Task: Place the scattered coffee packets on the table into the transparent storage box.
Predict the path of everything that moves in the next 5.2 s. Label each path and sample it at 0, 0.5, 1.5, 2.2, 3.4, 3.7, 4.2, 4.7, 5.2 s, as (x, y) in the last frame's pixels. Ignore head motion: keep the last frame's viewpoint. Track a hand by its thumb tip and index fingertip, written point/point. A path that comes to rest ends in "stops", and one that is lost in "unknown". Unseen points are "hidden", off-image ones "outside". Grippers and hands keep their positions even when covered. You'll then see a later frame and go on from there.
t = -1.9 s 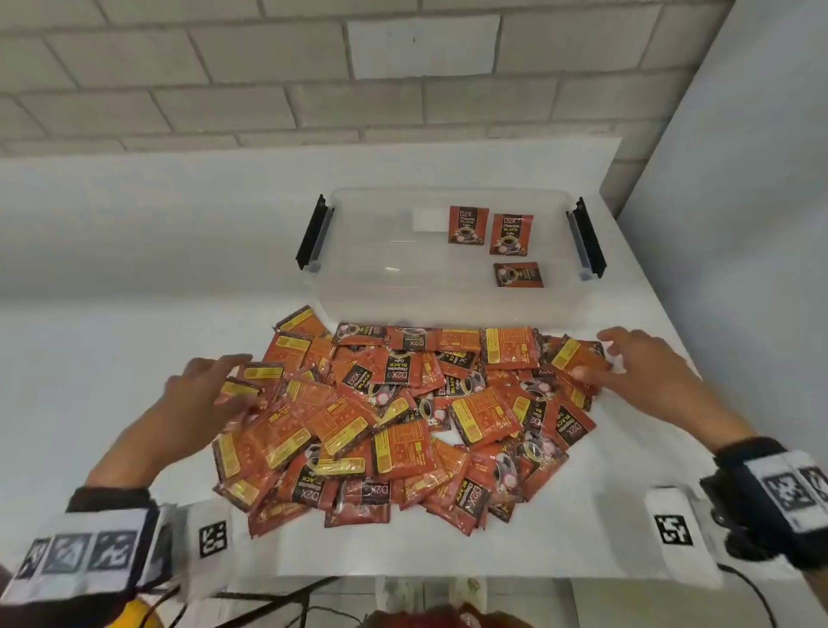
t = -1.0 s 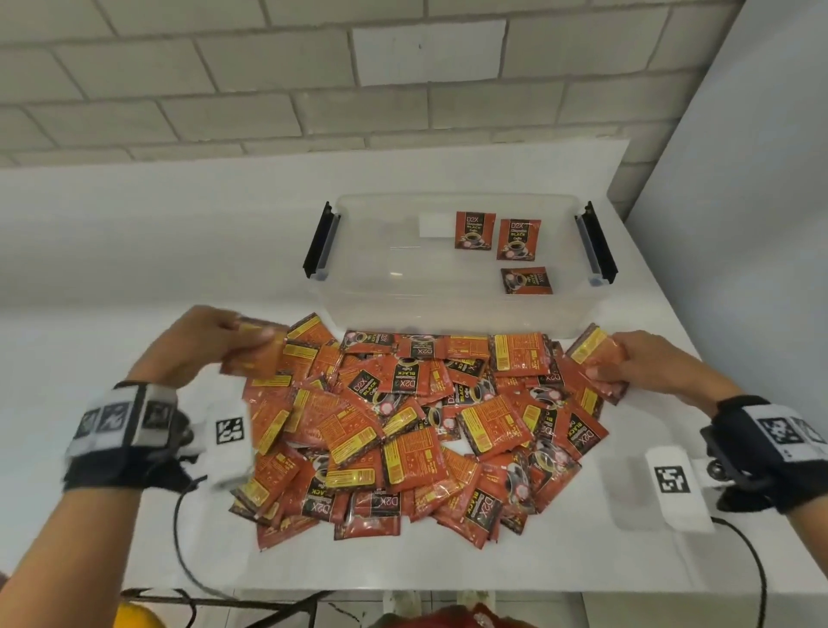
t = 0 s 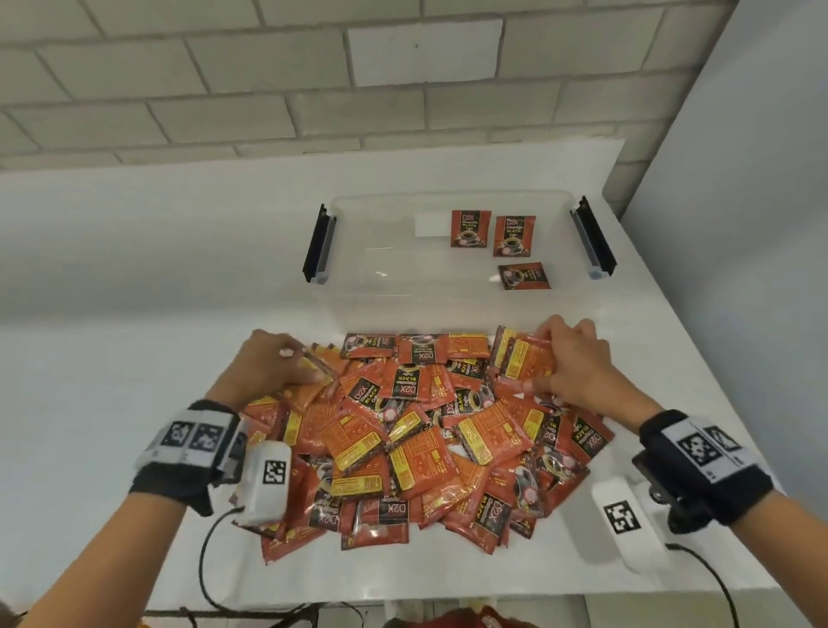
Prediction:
bunch of orange coffee packets: (310, 366) (344, 336) (427, 356) (448, 232) (442, 276) stops
bunch of orange coffee packets: (521, 356) (569, 362) (490, 339) (514, 228) (492, 266) stops
bunch of orange coffee packets: hidden hidden hidden hidden (410, 371) (416, 353) (429, 386) (428, 332) (388, 363)
bunch of orange coffee packets: hidden hidden hidden hidden (547, 352) (588, 330) (580, 453) (594, 394) (587, 378)
left hand: (320, 378)/(306, 355) (352, 323)/(344, 342) (449, 346)/(418, 340) (461, 222)/(452, 218) (422, 396)/(422, 360) (421, 380)/(411, 330) (432, 416)/(442, 378) (434, 352)/(440, 326) (387, 381)/(388, 357)
right hand: (518, 378)/(532, 333) (549, 389)/(558, 384) (470, 362)/(477, 355) (496, 246)/(501, 230) (527, 368)/(562, 338) (571, 337)/(597, 312) (564, 473)/(566, 407) (576, 419)/(586, 367) (577, 395)/(592, 368)

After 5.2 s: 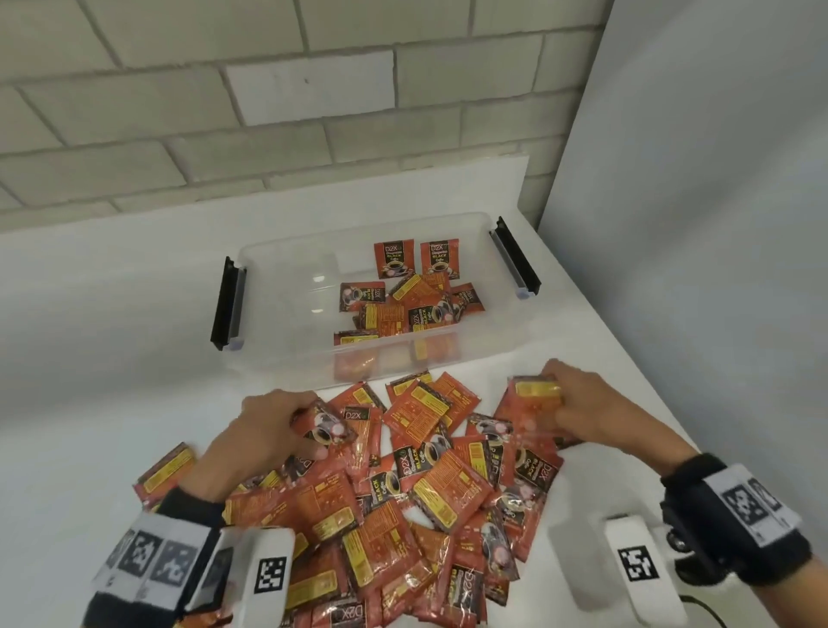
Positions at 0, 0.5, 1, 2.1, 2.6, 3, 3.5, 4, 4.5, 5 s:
bunch of orange coffee packets: (326, 430) (282, 422) (297, 417) (202, 408) (349, 277) (390, 316) stops
bunch of orange coffee packets: (533, 408) (462, 476) (446, 404) (455, 277) (425, 287) (448, 299) stops
bunch of orange coffee packets: hidden hidden hidden hidden hidden hidden hidden (297, 492) (334, 462) (342, 478)
bunch of orange coffee packets: hidden hidden hidden hidden hidden hidden (436, 483) (490, 438) (505, 501) (518, 425)
left hand: (328, 450)/(326, 421) (290, 447)/(286, 391) (304, 432)/(292, 414) (223, 431)/(225, 391) (365, 285)/(357, 271) (366, 289)/(346, 265) outside/(232, 455) (312, 539)/(305, 431) (359, 497)/(362, 416) (344, 502)/(357, 436)
right hand: (526, 424)/(536, 393) (462, 514)/(435, 441) (446, 428)/(444, 384) (444, 299)/(457, 269) (409, 309)/(432, 263) (444, 286)/(474, 256) (430, 521)/(396, 443) (480, 468)/(463, 403) (485, 527)/(468, 448) (518, 448)/(530, 414)

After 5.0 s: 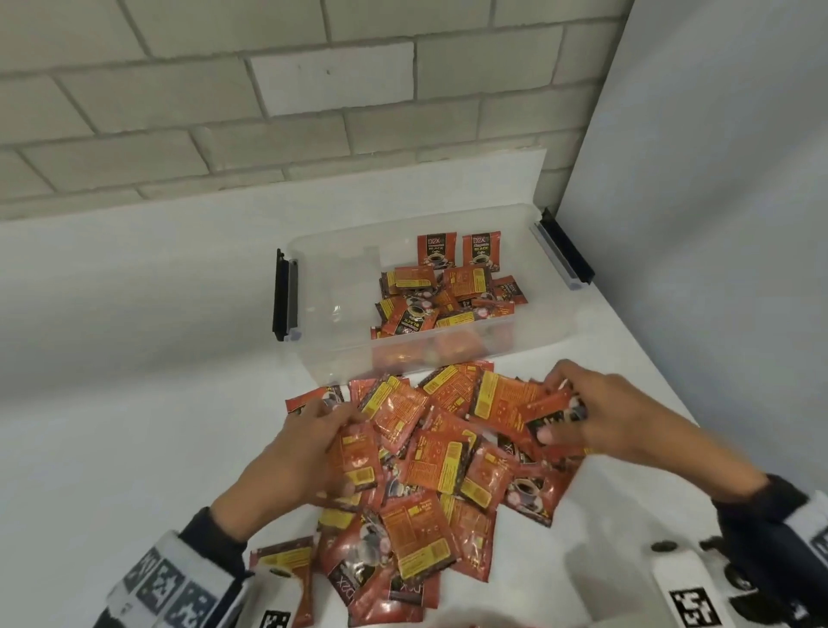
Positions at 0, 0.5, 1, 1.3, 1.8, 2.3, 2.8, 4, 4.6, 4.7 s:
bunch of orange coffee packets: (356, 460) (362, 435) (402, 401) (421, 409) (416, 371) (405, 249) (406, 297) stops
bunch of orange coffee packets: (530, 412) (462, 455) (493, 405) (498, 387) (498, 367) (482, 256) (463, 287) stops
bunch of orange coffee packets: hidden hidden hidden hidden hidden hidden hidden (314, 472) (261, 559) (264, 614)
bunch of orange coffee packets: hidden hidden hidden hidden hidden (529, 406) (529, 406) (579, 405) (556, 473) (552, 447)
left hand: (357, 482)/(371, 419) (367, 469)/(363, 412) (419, 419)/(414, 381) (428, 431)/(420, 387) (429, 387)/(425, 352) (420, 266)/(409, 245) (411, 298)/(408, 255) (327, 473)/(332, 442) (271, 601)/(277, 555) (257, 609)/(287, 583)
right hand: (531, 435)/(543, 402) (471, 476)/(469, 428) (500, 425)/(501, 377) (506, 408)/(497, 361) (503, 393)/(484, 370) (468, 275)/(468, 257) (479, 287)/(486, 251) (576, 365)/(577, 385) (534, 456)/(548, 455) (541, 429)/(565, 429)

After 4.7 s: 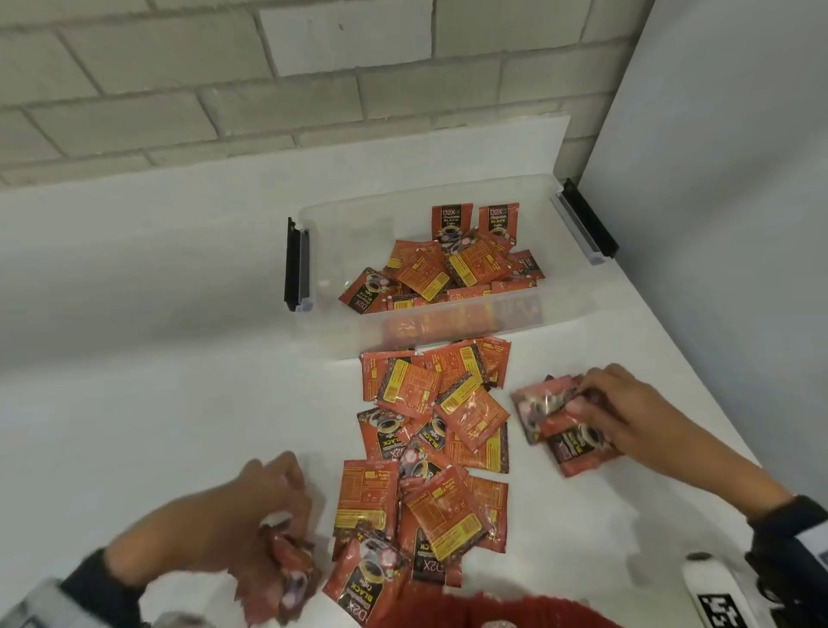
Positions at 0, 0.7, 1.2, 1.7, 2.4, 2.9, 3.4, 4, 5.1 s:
bunch of orange coffee packets: (278, 574) (363, 398) (402, 380) (388, 383) (425, 291) (421, 245) (405, 268) stops
bunch of orange coffee packets: (567, 423) (567, 415) (548, 401) (510, 404) (542, 304) (495, 245) (483, 263) stops
bunch of orange coffee packets: hidden hidden hidden hidden (401, 363) (401, 363) (401, 363) (399, 391) (395, 463)
bunch of orange coffee packets: hidden hidden hidden hidden hidden (492, 365) (492, 365) (499, 384) (488, 365)
left hand: (271, 569)/(301, 545) (378, 407)/(377, 398) (426, 383)/(416, 348) (404, 368)/(397, 365) (435, 297)/(435, 284) (439, 260)/(435, 246) (431, 284)/(433, 259) (402, 395)/(403, 378) (395, 507)/(398, 465)
right hand: (556, 405)/(580, 406) (548, 444)/(564, 375) (527, 428)/(537, 380) (485, 417)/(501, 396) (518, 301)/(512, 277) (482, 242)/(494, 221) (507, 270)/(513, 277) (479, 400)/(498, 359) (470, 371)/(485, 340)

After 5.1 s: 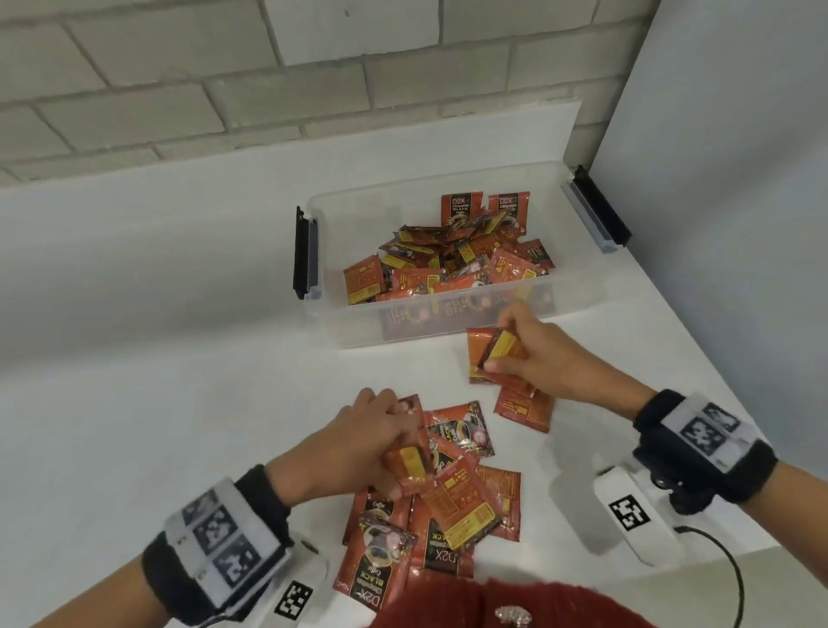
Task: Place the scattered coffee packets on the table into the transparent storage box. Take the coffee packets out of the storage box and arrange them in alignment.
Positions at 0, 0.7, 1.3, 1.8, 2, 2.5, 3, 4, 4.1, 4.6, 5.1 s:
transparent storage box with black latches: (457, 250) (457, 250) (457, 250) (457, 250) (457, 250) (457, 250) (457, 250) (457, 250) (457, 250) (455, 260) (545, 325)
bunch of orange coffee packets: (408, 453) (403, 412) (374, 544) (405, 418) (412, 364) (414, 224) (413, 244) (413, 244) (413, 244) hidden hidden
bunch of orange coffee packets: (499, 355) (480, 432) (497, 446) (493, 442) (517, 402) (520, 221) (497, 251) (497, 251) (497, 251) hidden hidden
orange and black coffee packet: hidden hidden hidden hidden hidden (410, 385) (410, 385) (441, 342) (447, 298) hidden hidden
orange and black coffee packet: hidden hidden hidden hidden (438, 455) (438, 455) (438, 455) (481, 356) (488, 310) (493, 231) (581, 318)
left hand: (408, 496)/(410, 455) (410, 425)/(403, 394) (380, 573)/(405, 531) (411, 450)/(412, 426) (423, 391)/(433, 359) (442, 233)/(439, 215) (429, 331)/(440, 318) (448, 342)/(456, 355) (452, 296)/(452, 293) (344, 265)/(317, 239) (411, 332)/(386, 266)
right hand: (481, 361)/(496, 330) (466, 463)/(446, 400) (480, 475)/(470, 420) (476, 466)/(468, 425) (507, 410)/(483, 377) (500, 227)/(498, 214) (488, 296)/(500, 257) (477, 374)/(463, 338) (481, 337)/(471, 298) (481, 232)/(508, 216) (575, 294)/(569, 300)

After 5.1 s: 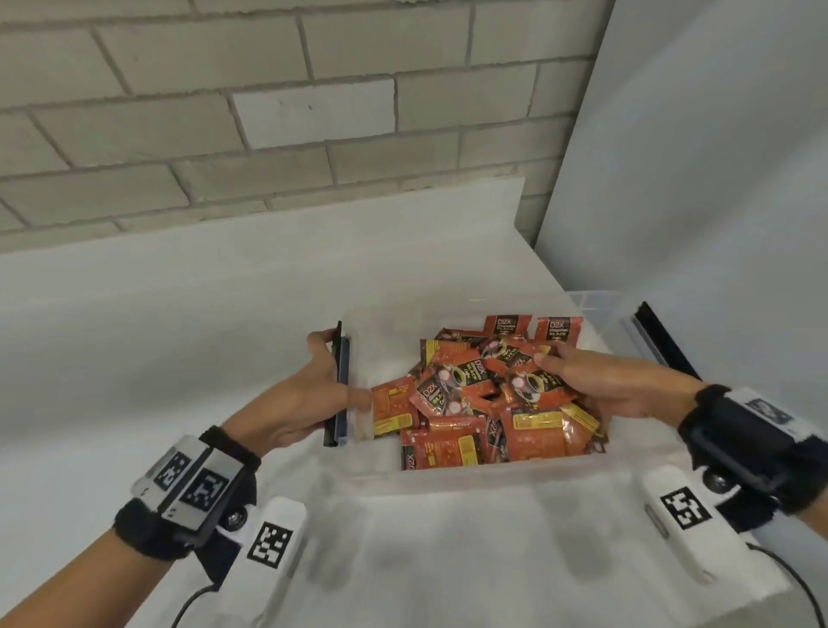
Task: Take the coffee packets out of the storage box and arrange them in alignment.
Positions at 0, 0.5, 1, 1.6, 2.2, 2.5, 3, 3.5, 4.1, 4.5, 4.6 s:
transparent storage box with black latches: (505, 388) (533, 439) (525, 437) (528, 434) stops
stack of orange coffee packets: hidden hidden hidden hidden hidden hidden hidden (413, 441) (427, 439) (485, 357) (509, 350)
left hand: (374, 404)/(348, 337) (380, 443)/(357, 355) (377, 397)/(374, 340) (377, 394)/(372, 341) (372, 371)/(374, 338) (371, 371)/(373, 337) (365, 369)/(368, 335) (397, 400)/(403, 364) (426, 437)/(418, 368) (481, 299)/(477, 277) (510, 273)/(490, 244)
right hand: (530, 358)/(526, 362) (581, 354)/(567, 377) (529, 345)/(537, 356) (538, 352)/(526, 378) (522, 346)/(538, 360) (464, 375)/(436, 422) (469, 408)/(441, 440) (436, 466)/(440, 389) (411, 449)/(409, 411) (487, 331)/(493, 292) (517, 316)/(523, 286)

